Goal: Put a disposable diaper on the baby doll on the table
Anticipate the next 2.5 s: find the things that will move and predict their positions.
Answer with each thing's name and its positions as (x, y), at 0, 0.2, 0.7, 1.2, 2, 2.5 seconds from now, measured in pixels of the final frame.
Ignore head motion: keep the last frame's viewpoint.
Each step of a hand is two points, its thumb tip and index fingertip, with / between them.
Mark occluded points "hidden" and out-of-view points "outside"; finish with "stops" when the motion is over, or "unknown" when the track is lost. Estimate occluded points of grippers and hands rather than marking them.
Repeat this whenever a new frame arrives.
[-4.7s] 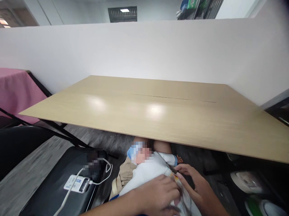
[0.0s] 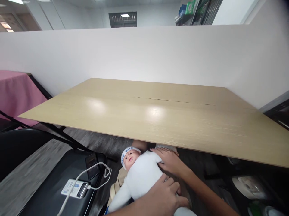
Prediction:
baby doll in white outfit: (148, 179) (145, 181) (188, 189) (170, 147) (166, 134) (161, 114)
left hand: (185, 215)/(187, 205) outside/(187, 204) (141, 168)/(134, 142) (146, 136)/(148, 127) (142, 129)/(139, 122) (142, 111)/(140, 106)
right hand: (160, 162)/(151, 153) (154, 160)/(151, 157) (195, 151)/(191, 140) (192, 140)/(193, 139) (186, 134)/(189, 131) (177, 114)/(180, 113)

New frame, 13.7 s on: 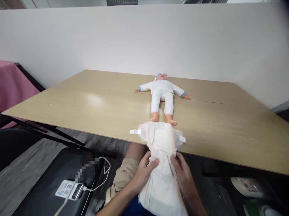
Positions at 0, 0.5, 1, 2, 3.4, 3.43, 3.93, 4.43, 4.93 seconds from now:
baby doll in white outfit: (162, 90) (162, 90) (162, 90) (162, 90) (162, 89) (163, 88) (165, 76) (163, 74) (162, 82)
white disposable diaper: (162, 165) (162, 165) (164, 165) (162, 150) (160, 145) (160, 145) (157, 120) (158, 113) (158, 103)
left hand: (160, 159)/(161, 155) (160, 163)/(159, 159) (162, 161)/(159, 159) (148, 143)/(148, 140) (167, 114)/(174, 112) (168, 112)/(175, 110) (174, 80)/(178, 76) (174, 77)/(177, 73) (170, 94)/(174, 88)
right hand: (170, 157)/(169, 155) (186, 135)/(188, 136) (196, 136)/(199, 134) (155, 143)/(153, 130) (156, 139)/(152, 126) (156, 138)/(152, 125) (155, 107)/(152, 102) unknown

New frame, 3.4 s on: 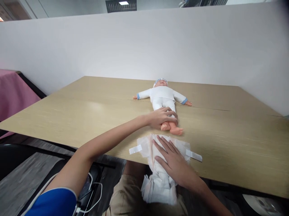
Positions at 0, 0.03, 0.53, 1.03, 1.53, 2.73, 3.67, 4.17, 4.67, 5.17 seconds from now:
baby doll in white outfit: (163, 100) (163, 99) (165, 89) (163, 87) (162, 94) (160, 97) (161, 106) stops
white disposable diaper: (162, 165) (162, 165) (158, 131) (158, 125) (158, 116) (158, 116) (160, 98) (161, 108) (159, 115) (160, 116)
left hand: (169, 127)/(176, 125) (170, 125)/(177, 123) (175, 93)/(179, 87) (175, 89)/(179, 84) (171, 109)/(176, 101) (152, 126)/(153, 118) (155, 88)/(155, 91) (154, 98)/(152, 101) (171, 104)/(169, 102) (174, 111)/(171, 105)
right hand: (157, 157)/(153, 141) (157, 156)/(152, 141) (156, 117)/(152, 111) unknown

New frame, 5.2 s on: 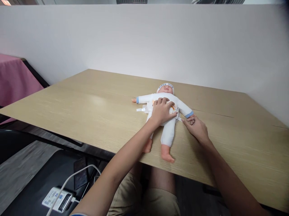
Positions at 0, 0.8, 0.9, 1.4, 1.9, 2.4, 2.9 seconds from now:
left hand: (177, 112)/(173, 106) (177, 115)/(173, 99) (176, 115)/(171, 99) (170, 110)/(167, 97) (151, 103)/(147, 108) (153, 102)/(149, 102) (144, 112)/(139, 110)
right hand: (183, 120)/(188, 122) (176, 103)/(179, 109) (171, 102)/(174, 108) (173, 113)/(169, 104) (158, 104)/(158, 101) (157, 103)/(160, 101) (153, 105)/(159, 103)

